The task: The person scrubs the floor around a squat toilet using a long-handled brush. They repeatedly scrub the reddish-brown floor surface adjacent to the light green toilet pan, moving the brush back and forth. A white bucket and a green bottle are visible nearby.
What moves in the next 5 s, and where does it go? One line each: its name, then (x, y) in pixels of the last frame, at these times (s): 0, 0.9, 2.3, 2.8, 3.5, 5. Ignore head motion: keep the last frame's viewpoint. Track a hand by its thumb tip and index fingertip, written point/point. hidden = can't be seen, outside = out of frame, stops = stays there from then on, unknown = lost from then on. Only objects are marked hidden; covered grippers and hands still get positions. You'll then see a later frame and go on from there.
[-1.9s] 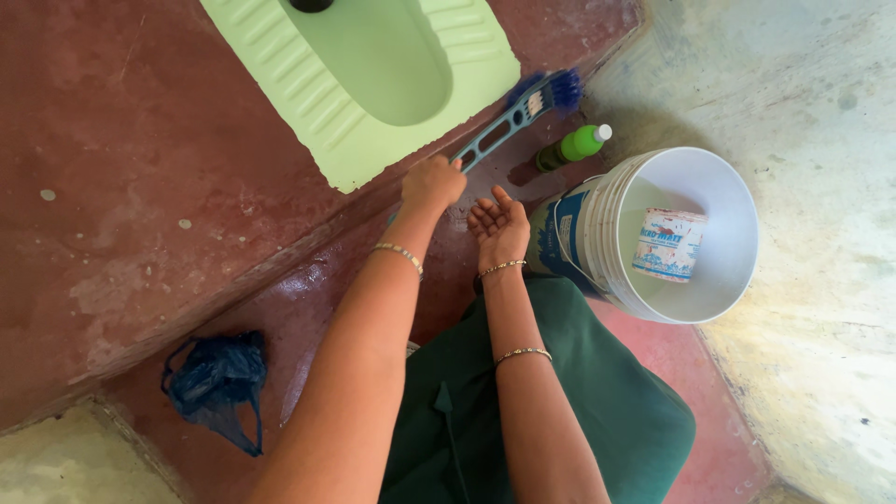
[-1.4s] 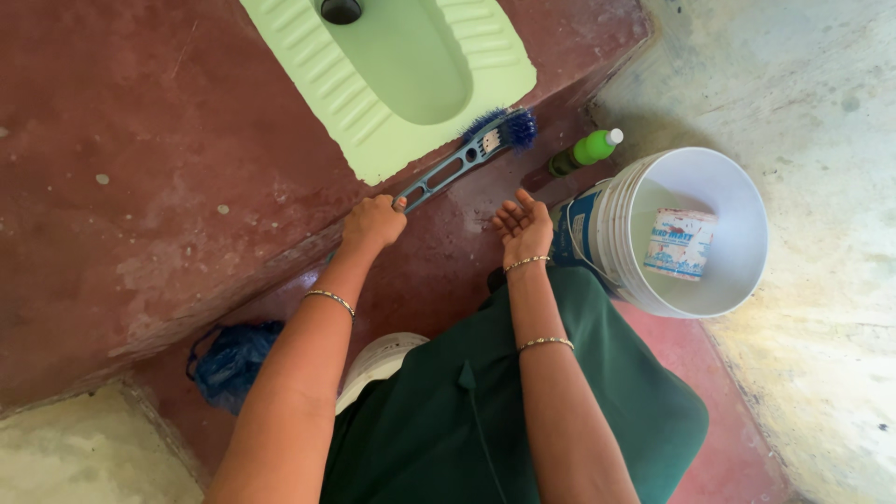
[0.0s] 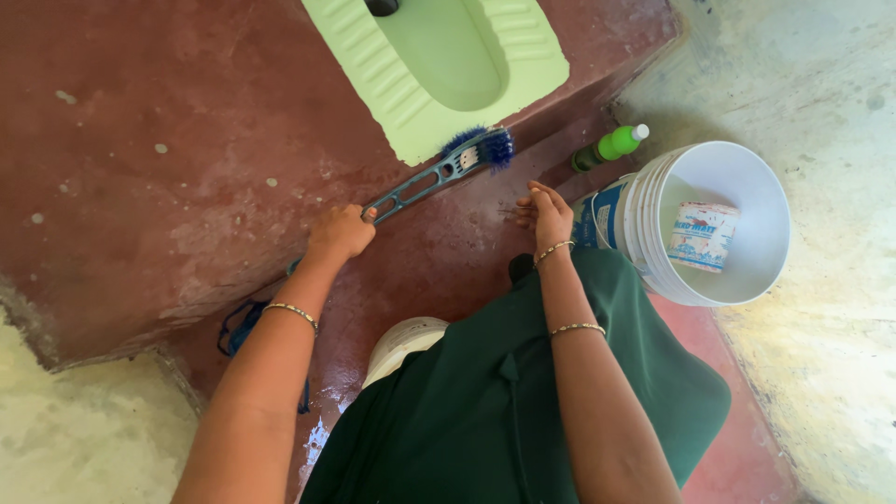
long-handled blue toilet brush: (417, 188) (532, 139) (568, 168) (567, 163) (571, 151) (432, 202)
left hand: (371, 209)/(360, 220) (495, 158)/(478, 168) (484, 161)/(484, 137) (460, 172)/(456, 140) (472, 164)/(466, 129) (376, 163)/(370, 129)
right hand: (539, 191)/(531, 184) (542, 186)/(529, 180) (528, 203)/(556, 192) (523, 206)/(552, 189) (522, 201)/(554, 181) (372, 251)/(408, 221)

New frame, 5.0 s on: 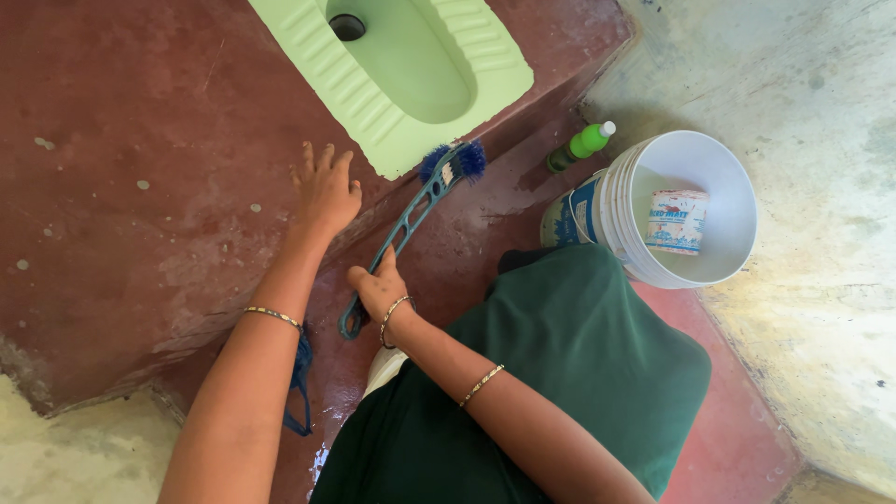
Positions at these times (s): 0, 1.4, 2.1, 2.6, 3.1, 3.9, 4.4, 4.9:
long-handled blue toilet brush: (412, 220) (504, 161) (519, 151) (504, 134) (513, 138) (559, 120) (577, 115) (554, 119)
small white printed tub with red interior: (676, 223) (676, 223) (676, 223) (676, 223) (676, 223) (667, 220) (663, 220) (638, 208)
left hand: (355, 185)/(347, 153) (417, 194)/(414, 163) (420, 195)/(417, 163) (441, 188)/(437, 159) (503, 175)/(497, 175) (580, 161)/(562, 155) (604, 155)/(583, 151) (574, 157)/(557, 151)
right hand: (355, 273)/(390, 240) (490, 243)/(513, 193) (499, 223)/(529, 175) (498, 221)/(521, 169) (515, 182)/(521, 173) (613, 210)/(624, 198) (626, 224)/(624, 200) (615, 229)/(633, 203)

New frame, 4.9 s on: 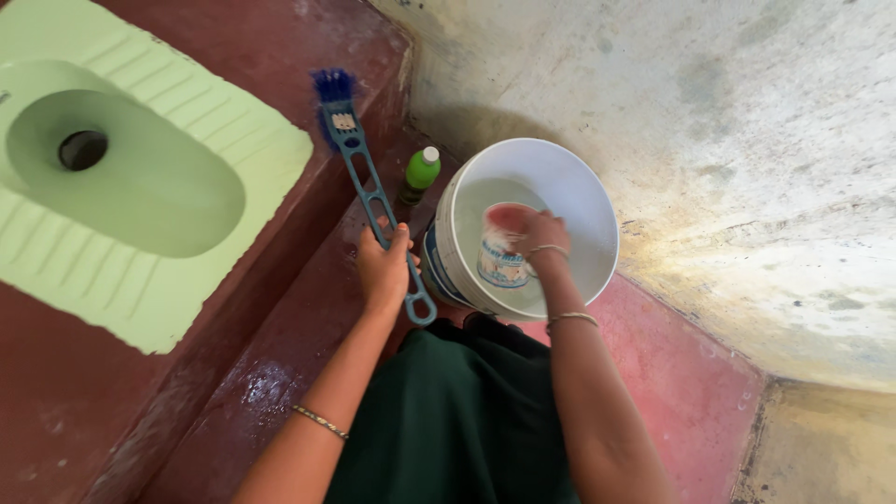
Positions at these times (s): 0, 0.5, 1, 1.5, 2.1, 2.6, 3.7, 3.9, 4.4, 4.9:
long-handled blue toilet brush: (368, 189) (276, 224) (273, 275) (269, 266) (209, 303) (146, 306) (96, 300) (89, 302) (72, 310) (68, 313)
small white printed tub with red interior: (508, 245) (510, 186) (399, 177) (413, 172) (394, 210) (348, 237) (323, 283) (309, 293) (377, 229) (387, 240)
left hand: (404, 226)/(392, 218) (302, 275)/(293, 258) (280, 320)/(282, 295) (278, 301)/(282, 298) (217, 352)/(225, 325) (211, 355)/(197, 332) (219, 304)/(164, 293) (232, 312)/(182, 295) (238, 310)/(197, 287) (267, 294)/(236, 265)
right hand: (510, 255)/(522, 217) (524, 201)/(522, 188) (423, 194)/(401, 190) (408, 181)/(407, 185) (412, 212)/(401, 216) (391, 241)/(375, 243) (339, 292)/(331, 285) (329, 301)/(328, 296) (384, 230)/(380, 223) (381, 253)/(378, 250)

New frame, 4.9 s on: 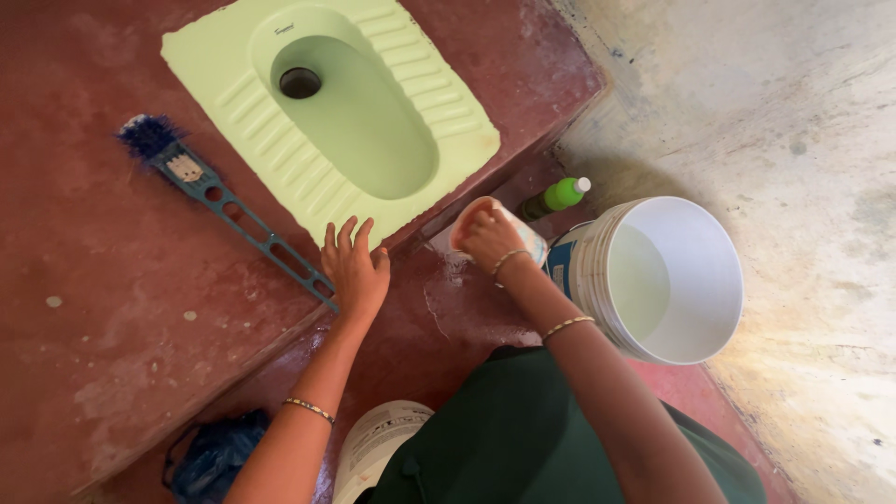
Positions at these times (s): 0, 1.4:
small white printed tub with red interior: (498, 235) (529, 207)
left hand: (382, 252)/(369, 221) (433, 223)/(426, 190)
right hand: (473, 249)/(468, 247) (521, 206)/(507, 202)

